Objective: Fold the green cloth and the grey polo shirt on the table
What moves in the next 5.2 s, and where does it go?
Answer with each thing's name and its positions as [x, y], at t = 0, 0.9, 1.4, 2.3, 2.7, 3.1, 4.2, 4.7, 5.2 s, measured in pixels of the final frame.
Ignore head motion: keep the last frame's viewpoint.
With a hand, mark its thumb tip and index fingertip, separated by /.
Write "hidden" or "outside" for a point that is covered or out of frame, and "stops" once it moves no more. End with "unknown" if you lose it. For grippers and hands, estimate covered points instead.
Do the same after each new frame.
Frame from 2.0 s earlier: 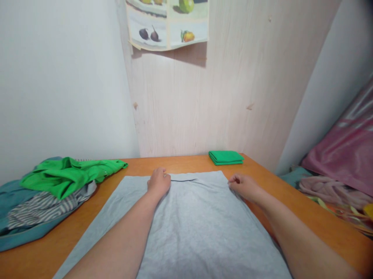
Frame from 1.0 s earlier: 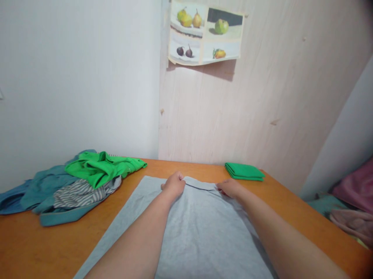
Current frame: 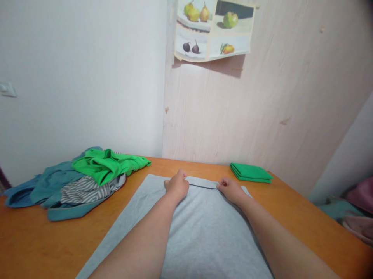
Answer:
left hand: [183, 182]/[185, 178] [202, 194]/[204, 190] [207, 198]/[203, 187] [207, 196]/[202, 186] [207, 197]/[202, 186] [207, 197]/[202, 186] [207, 198]/[202, 187] [202, 194]/[197, 187] [167, 202]/[165, 191]
right hand: [219, 186]/[221, 187] [227, 180]/[228, 186] [248, 188]/[250, 198] [262, 205]/[262, 208] [264, 198]/[260, 202] [242, 214]/[243, 200] [214, 209]/[217, 194] stops

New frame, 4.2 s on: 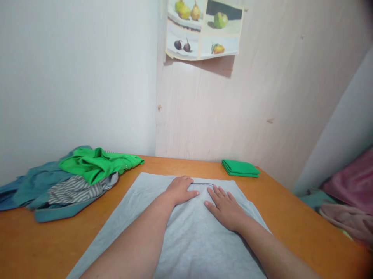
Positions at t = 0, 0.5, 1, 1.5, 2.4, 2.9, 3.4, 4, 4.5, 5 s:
grey polo shirt: [189, 222] [189, 222] [189, 222] [181, 227] [187, 232] stops
left hand: [199, 193]/[195, 184] [194, 190]/[190, 184] [160, 198]/[158, 189] [148, 193]/[147, 191] [155, 201]/[153, 193] [156, 203]/[153, 192] [183, 242]/[175, 213] [159, 243]/[156, 216] [140, 250]/[139, 219] [156, 252]/[155, 221]
right hand: [205, 203]/[209, 189] [205, 204]/[208, 190] [205, 204]/[208, 190] [205, 203]/[208, 190] [205, 204]/[208, 190] [205, 203]/[208, 189] [195, 230]/[196, 207] [206, 240]/[208, 213] [241, 236]/[238, 217] [246, 251]/[242, 221]

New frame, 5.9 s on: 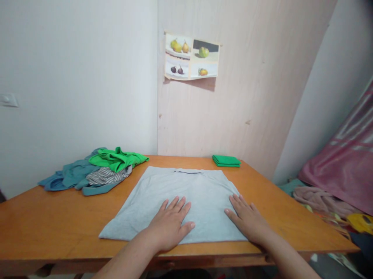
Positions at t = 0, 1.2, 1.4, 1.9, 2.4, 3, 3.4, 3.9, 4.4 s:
grey polo shirt: [186, 195] [186, 204] [187, 202] [187, 202] [185, 203] [190, 191] [187, 193] [185, 195] [185, 196]
left hand: [194, 225]/[191, 205] [117, 241]/[129, 234] [113, 242]/[129, 235] [121, 226]/[124, 229] [110, 214]/[109, 220] [142, 170]/[139, 171] [150, 178]/[148, 180] [145, 178]/[145, 179] [146, 177]/[144, 178]
right hand: [225, 209]/[230, 197] [258, 238]/[252, 228] [263, 242]/[252, 230] [256, 229]/[252, 228] [268, 204]/[266, 210] [233, 172]/[236, 176] [224, 179]/[226, 183] [229, 178]/[231, 180] [231, 179]/[233, 181]

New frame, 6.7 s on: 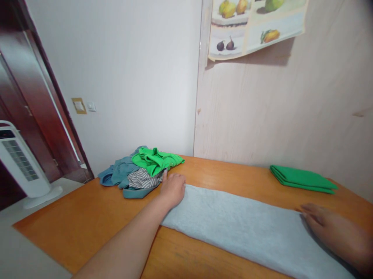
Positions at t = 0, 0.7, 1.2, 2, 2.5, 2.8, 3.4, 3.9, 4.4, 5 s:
left hand: [185, 185]/[187, 185] [204, 203]/[201, 189] [217, 206]/[212, 192] [241, 225]/[227, 198] [231, 214]/[226, 197] stops

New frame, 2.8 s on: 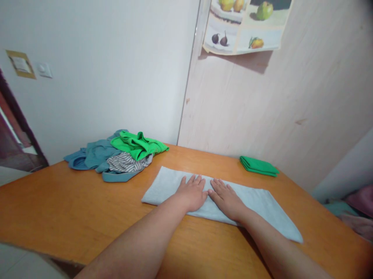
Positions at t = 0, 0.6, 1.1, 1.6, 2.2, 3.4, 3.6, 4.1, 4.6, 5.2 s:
right hand: [209, 192]/[211, 182] [206, 198]/[207, 188] [227, 195]/[230, 185] [246, 197]/[252, 190] [263, 189]/[264, 188] [222, 185]/[225, 178] [217, 188]/[221, 180] [209, 194]/[212, 184] unknown

